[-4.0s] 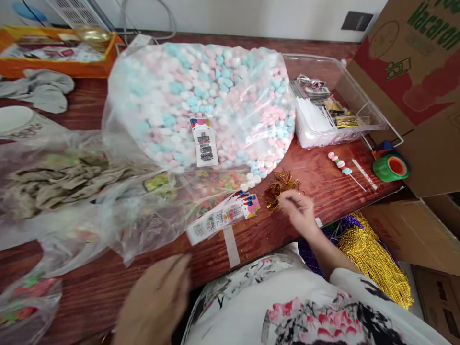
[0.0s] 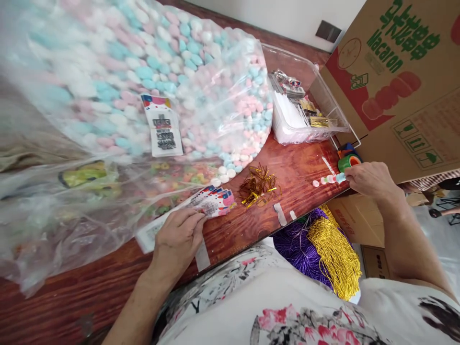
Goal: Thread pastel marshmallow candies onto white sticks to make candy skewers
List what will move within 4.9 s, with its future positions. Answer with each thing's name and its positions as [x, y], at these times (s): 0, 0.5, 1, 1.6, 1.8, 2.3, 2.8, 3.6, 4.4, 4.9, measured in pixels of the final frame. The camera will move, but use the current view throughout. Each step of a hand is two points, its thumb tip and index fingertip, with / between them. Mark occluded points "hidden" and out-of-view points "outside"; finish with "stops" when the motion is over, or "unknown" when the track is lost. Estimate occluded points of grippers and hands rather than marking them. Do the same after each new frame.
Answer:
pastel marshmallow skewer: [335, 179] [327, 181] [324, 182] [323, 182] [322, 181] [313, 189] [241, 214] [227, 226] [200, 228] [158, 245]
clear printed candy wrapper: hidden hidden hidden hidden hidden hidden [188, 216] [196, 222] [191, 227] [172, 234]
left hand: [204, 221]/[206, 218] [204, 220]/[205, 217] [204, 220]/[206, 218] [204, 221]/[208, 218] [200, 223]/[207, 220] [202, 222]/[210, 220] [199, 221]/[200, 222] [205, 229]/[206, 228] [209, 237]/[202, 202] [183, 237]/[178, 243]
right hand: [350, 176]/[350, 180] [341, 177]/[340, 180] [338, 179]/[337, 182] [338, 181]/[337, 183] [336, 180]/[336, 183] [329, 184]/[328, 188] [270, 207]/[267, 210] [262, 211]/[255, 213] [240, 214]/[228, 216] [213, 224]/[202, 228]

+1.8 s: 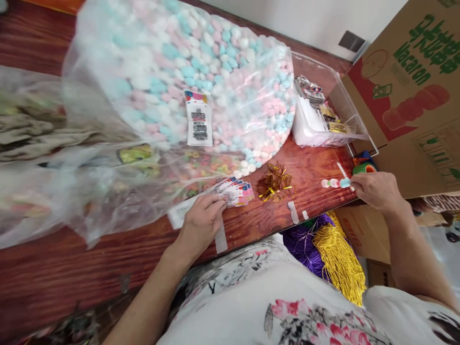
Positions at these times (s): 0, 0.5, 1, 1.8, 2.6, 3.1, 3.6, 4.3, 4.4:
pastel marshmallow skewer: [339, 183] [328, 190] [268, 199] [254, 208] [238, 205] [215, 211] [218, 208] [208, 210] [205, 210]
clear printed candy wrapper: hidden hidden [214, 200] [221, 207] [217, 209] [200, 214] [204, 212] [187, 218] [186, 219]
left hand: [223, 208]/[229, 206] [225, 207]/[231, 206] [222, 206]/[223, 207] [227, 213]/[228, 213] [231, 221]/[228, 188] [209, 218]/[204, 223] [216, 212]/[225, 185] [197, 224]/[192, 222] [200, 222]/[191, 225]
right hand: [353, 183]/[352, 187] [344, 188]/[343, 192] [289, 201]/[287, 202] [280, 204]/[274, 205] [261, 203]/[250, 204] [238, 208]/[228, 210] [238, 205]/[233, 208] [231, 201]/[226, 205] [228, 203]/[224, 206]

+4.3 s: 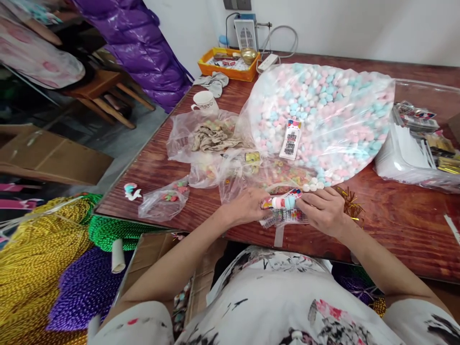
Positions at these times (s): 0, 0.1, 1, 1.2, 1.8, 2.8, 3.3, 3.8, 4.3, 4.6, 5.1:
pastel marshmallow skewer: [283, 203] [281, 203] [274, 208] [277, 210] [274, 211] [273, 210] [271, 215] [269, 211] [257, 223] stops
clear printed candy wrapper: [267, 203] [266, 204] [268, 206] [272, 208] [270, 210] [267, 210] [267, 215] [263, 211] [243, 215] stops
left hand: [272, 211]/[269, 208] [274, 210]/[268, 209] [273, 211]/[268, 212] [281, 215]/[276, 216] [286, 217]/[284, 216] [276, 218]/[273, 214] [282, 226]/[277, 223] [268, 215]/[265, 217] [259, 232]/[259, 234] stops
right hand: [303, 203]/[298, 205] [300, 203]/[296, 205] [290, 214]/[286, 215] [288, 214]/[288, 217] [295, 207]/[292, 211] [306, 206]/[301, 210] [299, 212]/[296, 217] [297, 216]/[295, 223] [287, 238]/[285, 241] [286, 239]/[285, 243] [283, 241]/[284, 245]

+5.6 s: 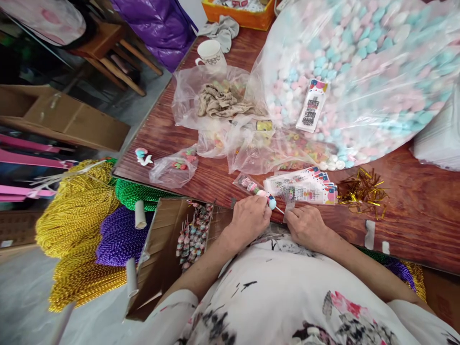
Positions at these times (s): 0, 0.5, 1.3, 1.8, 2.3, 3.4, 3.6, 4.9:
pastel marshmallow skewer: [263, 196] [269, 198] [269, 196] [252, 197] [252, 196] [269, 196] [274, 196] [268, 195]
clear printed candy wrapper: [251, 187] [263, 196] [265, 194] [246, 194] [245, 192] [243, 203] [273, 196] [266, 198]
left hand: [264, 206]/[263, 211] [265, 206]/[267, 191] [272, 202]/[270, 190] [259, 210]/[258, 213] [257, 209]/[257, 213] [283, 211]/[284, 209] [287, 210]/[293, 187] [279, 183]/[280, 189]
right hand: [290, 218]/[290, 223] [296, 212]/[292, 215] [293, 207]/[293, 214] [285, 216]/[286, 221] [279, 220]/[280, 222] [283, 212]/[285, 216] [293, 195]/[293, 203] [279, 164]/[287, 167]

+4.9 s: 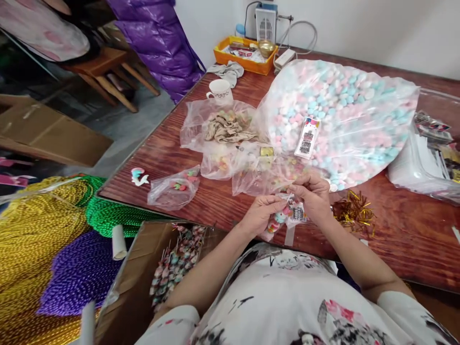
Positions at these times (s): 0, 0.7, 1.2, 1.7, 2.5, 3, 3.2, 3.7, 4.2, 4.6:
pastel marshmallow skewer: [279, 217] [279, 206] [291, 216] [290, 228] [287, 234] [285, 237] [287, 241] [290, 229] [292, 218] [309, 227]
clear printed candy wrapper: [277, 219] [278, 210] [293, 222] [289, 233] [285, 236] [283, 238] [285, 242] [287, 230] [290, 220] [307, 229]
gold twist tie: hidden hidden hidden hidden hidden hidden hidden [365, 219] [375, 219] [368, 202]
left hand: [289, 205]/[287, 210] [276, 194]/[281, 195] [289, 210]/[293, 210] [299, 212]/[298, 221] [291, 224]/[288, 228] [300, 234]/[290, 239] [306, 237]/[296, 244] [302, 219]/[298, 224] [300, 213]/[297, 213] [323, 219]/[318, 220]
right hand: [290, 188]/[296, 191] [281, 201]/[283, 203] [290, 202]/[283, 203] [304, 205]/[301, 195] [299, 221]/[294, 219] [308, 235]/[300, 231] [308, 233]/[305, 236] [376, 223]/[370, 220] [387, 220]/[379, 219] [370, 212]/[373, 210]

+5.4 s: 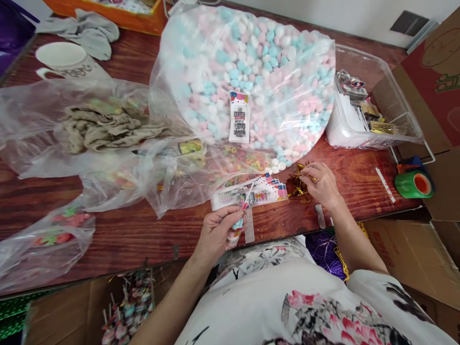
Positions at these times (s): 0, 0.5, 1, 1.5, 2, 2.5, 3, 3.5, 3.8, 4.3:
pastel marshmallow skewer: [236, 228] [240, 227] [261, 224] [252, 235] [258, 218] [250, 219] [251, 217] [239, 259] [237, 262] [240, 229]
clear printed candy wrapper: [234, 233] [238, 231] [258, 228] [249, 239] [258, 219] [250, 220] [251, 218] [235, 260] [234, 262] [237, 227]
gold twist tie: [300, 172] [300, 173] [290, 181] [278, 193] [258, 211] [249, 203] [254, 205] [262, 248] hidden hidden
left hand: [243, 213]/[244, 214] [246, 217]/[247, 220] [271, 207]/[272, 207] [264, 221]/[265, 226] [263, 208]/[266, 208] [257, 209]/[258, 212] [260, 212]/[261, 222] [262, 254]/[259, 256] [261, 266]/[257, 267] [246, 243]/[240, 237]
right hand: [303, 175]/[300, 177] [302, 176]/[300, 180] [283, 195]/[277, 196] [274, 208]/[273, 212] [275, 216]/[263, 217] [263, 213]/[253, 198] [260, 214]/[265, 214] [272, 250]/[262, 256] [265, 254]/[265, 256] [262, 234]/[267, 235]

